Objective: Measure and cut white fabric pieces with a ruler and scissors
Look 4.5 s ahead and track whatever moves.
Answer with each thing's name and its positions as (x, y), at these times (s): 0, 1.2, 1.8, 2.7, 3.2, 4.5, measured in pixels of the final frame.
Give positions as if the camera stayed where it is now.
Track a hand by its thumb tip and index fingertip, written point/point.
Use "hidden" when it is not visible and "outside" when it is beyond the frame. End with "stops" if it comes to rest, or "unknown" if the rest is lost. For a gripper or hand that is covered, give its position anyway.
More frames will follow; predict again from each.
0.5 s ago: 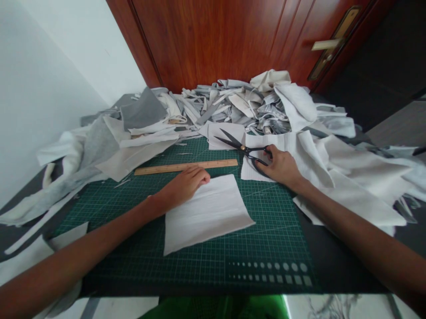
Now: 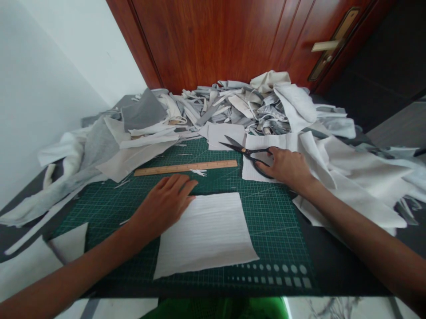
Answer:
white ribbed fabric rectangle: (205, 230) (206, 230) (201, 217) (218, 247) (220, 242) (220, 242)
wooden ruler: (186, 167) (182, 169) (204, 150) (210, 195) (210, 208) (206, 204)
left hand: (191, 194)/(195, 187) (179, 266)/(196, 247) (207, 257)/(209, 233) (189, 263)/(203, 238) (203, 249)/(215, 226) (210, 241)/(216, 213)
right hand: (256, 161)/(269, 157) (229, 159)/(224, 155) (256, 182)/(251, 171) (257, 202)/(249, 194) (261, 210)/(252, 206) (244, 212)/(233, 211)

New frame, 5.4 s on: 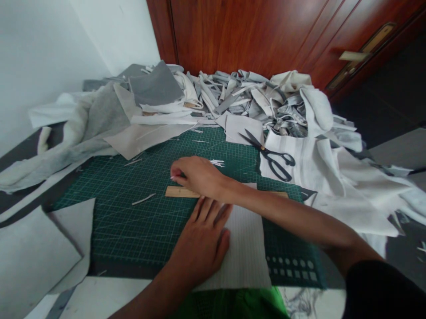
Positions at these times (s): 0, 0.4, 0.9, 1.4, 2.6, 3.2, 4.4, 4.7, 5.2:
round pink chalk: (173, 177) (213, 180) (204, 186) (202, 186) (214, 186) (205, 187) (258, 188) (254, 182) (206, 186)
right hand: (174, 177)/(176, 180) (211, 182)/(211, 183) (205, 187)/(202, 189) (205, 187)/(204, 191) (215, 188)/(213, 189) (207, 187)/(204, 189) (262, 190)/(260, 194) (255, 184)/(254, 185) (209, 186)/(205, 187)

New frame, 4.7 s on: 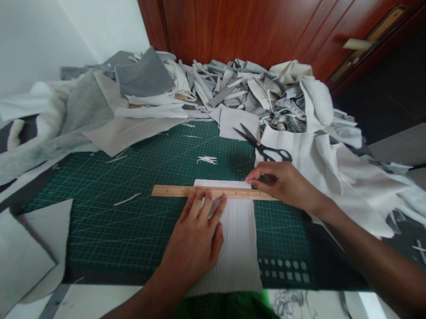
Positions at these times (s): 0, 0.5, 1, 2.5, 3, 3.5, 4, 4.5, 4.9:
black tailor's scissors: (259, 145) (259, 145) (259, 145) (259, 145) (259, 145) (259, 145) (260, 145) (270, 147) (276, 144)
wooden ruler: (218, 192) (218, 192) (218, 192) (218, 192) (216, 195) (224, 198) (199, 189) stops
round pink chalk: (248, 181) (197, 185) hidden (241, 163) stops
left hand: (219, 223)/(226, 197) (221, 224)/(226, 199) (220, 222)/(225, 199) (219, 221)/(225, 197) (215, 221)/(222, 197) (212, 216)/(223, 197) (233, 190)/(230, 183) (239, 184)/(236, 186) (245, 183)/(243, 188)
right hand: (248, 183)/(247, 184) (200, 185)/(196, 186) (199, 185)/(199, 190) (242, 163)/(239, 158) (262, 173)/(254, 171) (276, 166)/(278, 157) (273, 162)/(281, 158) (283, 157)/(298, 148) (286, 156)/(299, 159)

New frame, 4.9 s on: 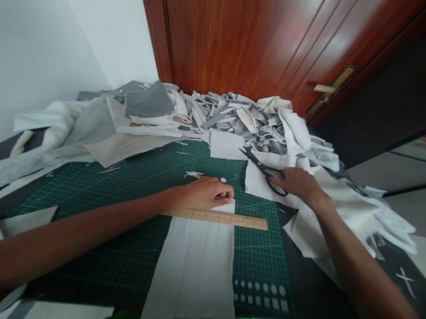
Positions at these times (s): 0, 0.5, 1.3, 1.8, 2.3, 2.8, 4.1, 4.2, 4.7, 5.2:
black tailor's scissors: (260, 165) (268, 161) (245, 199) (231, 198) (229, 197) (228, 196) (232, 196) stops
white ribbed fabric rectangle: (198, 253) (171, 234) stops
left hand: (228, 201)/(226, 205) (210, 192)/(204, 194) (207, 191)/(198, 192) (209, 190)/(200, 192) (209, 190)/(201, 192) (209, 190)/(201, 191) (211, 189)/(205, 190) stops
right hand: (270, 177)/(283, 180) (270, 174)/(274, 172) (264, 206)/(263, 198) (251, 205)/(252, 198) (250, 205)/(252, 199) (249, 203)/(252, 200) (251, 201)/(257, 200) stops

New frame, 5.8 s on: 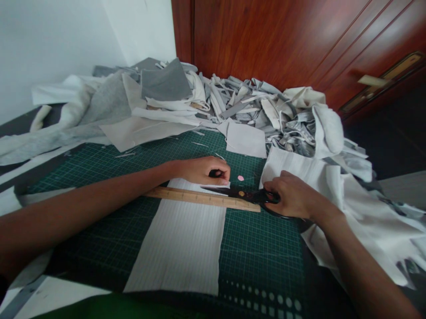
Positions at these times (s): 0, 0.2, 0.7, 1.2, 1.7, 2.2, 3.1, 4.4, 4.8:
black tailor's scissors: (243, 193) (241, 192) (236, 191) (235, 190) (235, 191) (235, 190) (236, 191) (230, 190) (225, 188)
right hand: (264, 201)/(274, 202) (262, 199)/(270, 199) (256, 196)/(259, 192) (254, 196)/(260, 191) (254, 196)/(261, 193) (253, 195)/(261, 195) (255, 195)/(263, 196) (251, 195)/(259, 195) (245, 195)/(250, 190)

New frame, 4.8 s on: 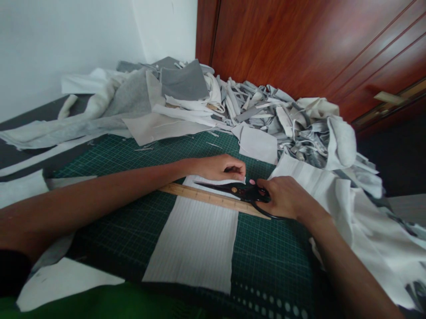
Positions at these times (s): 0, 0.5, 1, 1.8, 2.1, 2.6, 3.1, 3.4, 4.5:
black tailor's scissors: (236, 190) (235, 190) (235, 189) (229, 189) (225, 186) (224, 187) (223, 187) (224, 186) (227, 188)
narrow white fabric strip: (218, 181) (218, 181) (219, 180) (217, 178) (216, 177) (216, 177) (216, 174) (217, 173) (216, 152)
left hand: (244, 181)/(239, 182) (243, 181)/(239, 183) (244, 178)/(239, 181) (245, 173)/(240, 175) (244, 174)/(240, 176) (244, 173)/(240, 175) (245, 167)/(241, 170) (245, 164)/(241, 167) (240, 136)/(232, 142)
right hand: (256, 198)/(260, 194) (254, 195)/(261, 195) (254, 193)/(263, 194) (246, 198)/(253, 194) (243, 197)/(251, 194) (241, 195)/(250, 192) (243, 193)/(250, 188) (243, 192)/(250, 186) (247, 191)/(257, 192)

